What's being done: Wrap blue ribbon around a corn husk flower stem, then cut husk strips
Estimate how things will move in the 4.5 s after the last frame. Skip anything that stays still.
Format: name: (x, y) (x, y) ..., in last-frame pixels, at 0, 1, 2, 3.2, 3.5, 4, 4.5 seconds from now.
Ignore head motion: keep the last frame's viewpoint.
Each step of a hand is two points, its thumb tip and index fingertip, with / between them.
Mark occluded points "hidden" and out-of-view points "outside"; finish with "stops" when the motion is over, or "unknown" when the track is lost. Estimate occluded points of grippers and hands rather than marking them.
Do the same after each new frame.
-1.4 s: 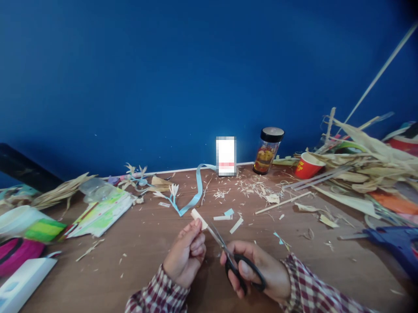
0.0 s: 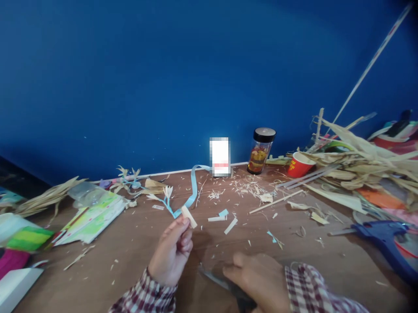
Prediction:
black-handled scissors: (232, 288) (232, 299) stops
wide corn husk strip: (189, 217) (217, 240) (223, 244) (219, 239) (221, 241) stops
narrow corn husk strip: (189, 217) (224, 232) (234, 207) stops
left hand: (190, 220)/(187, 225) (218, 240)/(214, 247) (217, 240)/(218, 240) (215, 249)/(221, 243) (217, 248)/(219, 244) (217, 243)/(217, 242) (217, 243)/(216, 244)
right hand: outside/(233, 284) (229, 235)/(231, 244) (230, 237)/(230, 230) (227, 247)/(225, 246) (227, 244)/(226, 245) (228, 237)/(227, 241) (227, 236)/(228, 240)

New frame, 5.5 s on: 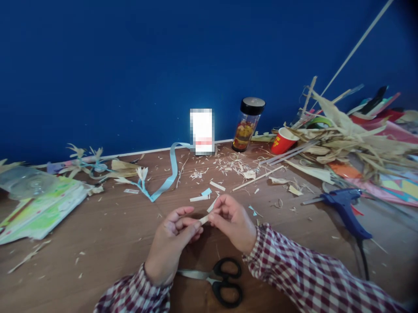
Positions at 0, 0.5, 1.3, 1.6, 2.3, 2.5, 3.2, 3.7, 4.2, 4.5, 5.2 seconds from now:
wide corn husk strip: (204, 220) (205, 221) (207, 228) (200, 219) (197, 219) (197, 219) (198, 221) (200, 224) stops
left hand: (199, 222)/(192, 212) (198, 220)/(196, 213) (210, 237)/(207, 234) (203, 227)/(201, 230) (202, 224)/(201, 224) (199, 221)/(198, 221) (199, 222)/(197, 219) (199, 221)/(197, 220) (197, 219)/(196, 221) (199, 223)/(199, 225) (196, 220)/(194, 220)
right hand: (210, 215)/(214, 211) (212, 213)/(218, 209) (209, 222)/(214, 211) (210, 216)/(211, 208) (203, 233)/(207, 242) (204, 232)/(207, 242) (205, 233)/(209, 241) (205, 233)/(209, 241) (204, 234)/(208, 242) (201, 239)/(205, 242) (203, 234)/(206, 238)

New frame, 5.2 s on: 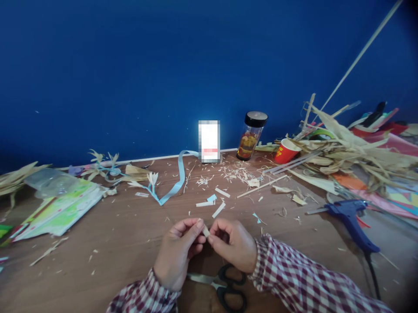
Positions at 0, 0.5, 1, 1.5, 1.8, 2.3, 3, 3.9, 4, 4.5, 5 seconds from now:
black-handled scissors: (217, 282) (217, 282) (217, 282) (217, 282) (212, 276) (214, 270) (204, 238) (209, 243) stops
wide corn husk strip: (206, 231) (206, 229) (206, 225) (186, 214) (179, 210) (155, 199) (172, 206) (176, 207) (177, 207) (178, 207) (180, 208)
left hand: (203, 223)/(201, 224) (201, 223)/(200, 220) (204, 227)/(203, 215) (186, 211)/(181, 203) (179, 210)/(174, 198) (153, 202)/(150, 192) (168, 208)/(168, 197) (173, 208)/(172, 198) (173, 208)/(172, 199) (174, 208)/(174, 199) (177, 209)/(175, 200)
right hand: (209, 238)/(212, 242) (210, 235)/(212, 242) (211, 232)/(213, 240) (216, 274)/(218, 266) (226, 297)/(223, 270) (226, 284)/(217, 267) (211, 268)/(197, 238) (217, 258)/(201, 247) (216, 257)/(200, 247) (216, 256)/(201, 246) (214, 250)/(202, 245)

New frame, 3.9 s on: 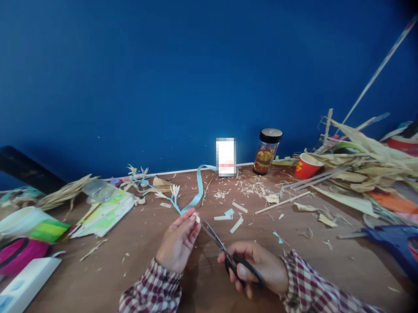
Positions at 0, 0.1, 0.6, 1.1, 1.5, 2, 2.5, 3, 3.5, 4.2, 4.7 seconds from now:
black-handled scissors: (229, 257) (229, 257) (229, 256) (230, 255) (230, 253) (231, 254) (230, 267) (230, 276) stops
wide corn husk strip: (197, 218) (197, 218) (198, 219) (200, 220) (199, 219) (199, 219) (185, 211) (225, 241) (230, 241) (229, 243) (222, 240)
left hand: (193, 219)/(193, 210) (193, 219)/(193, 210) (195, 219)/(194, 210) (198, 220)/(196, 211) (198, 220)/(195, 211) (198, 220)/(195, 211) (183, 212)/(183, 204) (224, 241)/(218, 218) (227, 247)/(223, 229) (231, 250)/(227, 250) (224, 241)/(222, 231)
right hand: (237, 272)/(220, 262) (236, 272)/(220, 261) (236, 270)/(220, 260) (234, 264)/(222, 260) (235, 259)/(223, 262) (234, 259)/(224, 262) (243, 290)/(236, 267) (232, 245)/(221, 245) (229, 254)/(231, 251) (229, 256)/(232, 245) (233, 240)/(231, 240)

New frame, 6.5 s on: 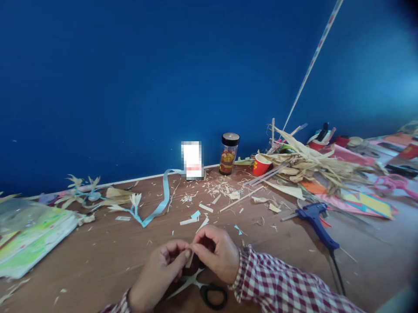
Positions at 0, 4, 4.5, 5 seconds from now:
wide corn husk strip: (191, 256) (193, 226) hidden hidden
large triangular corn husk: hidden (249, 199) (199, 222) (199, 233)
left hand: (193, 250)/(192, 257) (185, 240)/(185, 229) (194, 229)/(194, 228) (194, 229)/(197, 225)
right hand: (195, 246)/(194, 249) (249, 194)/(252, 195) (201, 215)/(205, 215) (199, 227)/(202, 216)

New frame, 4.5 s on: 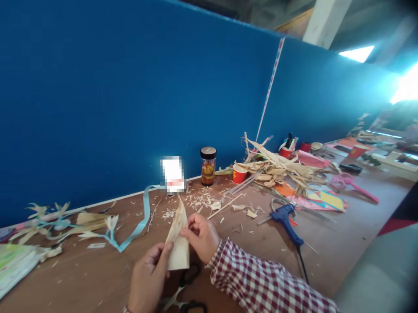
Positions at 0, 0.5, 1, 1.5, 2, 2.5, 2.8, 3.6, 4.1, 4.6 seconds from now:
narrow corn husk strip: (187, 223) (187, 223) (187, 223) (187, 223) (187, 223) (187, 223) (187, 223) (187, 223) (185, 221) (162, 250)
large triangular corn husk: (178, 238) (179, 251) (180, 255) (179, 257) (178, 267) (171, 246) (183, 227) (140, 231) (143, 235) (147, 235)
left hand: (173, 246)/(175, 246) (173, 247)/(178, 242) (175, 249)/(171, 254) (171, 247)/(171, 250) (171, 247)/(173, 248) (166, 247)/(168, 257) (146, 241)/(149, 241) (141, 241)/(142, 243) (147, 244)/(145, 244) (156, 245)/(155, 239)
right hand: (180, 231)/(185, 231) (178, 244)/(182, 232) (180, 240)/(186, 236) (178, 244)/(184, 240) (178, 240)/(184, 239) (175, 251)/(181, 250) (185, 229)/(191, 234) (195, 220)/(195, 221) (192, 222)/(193, 224) (165, 256)/(175, 245)

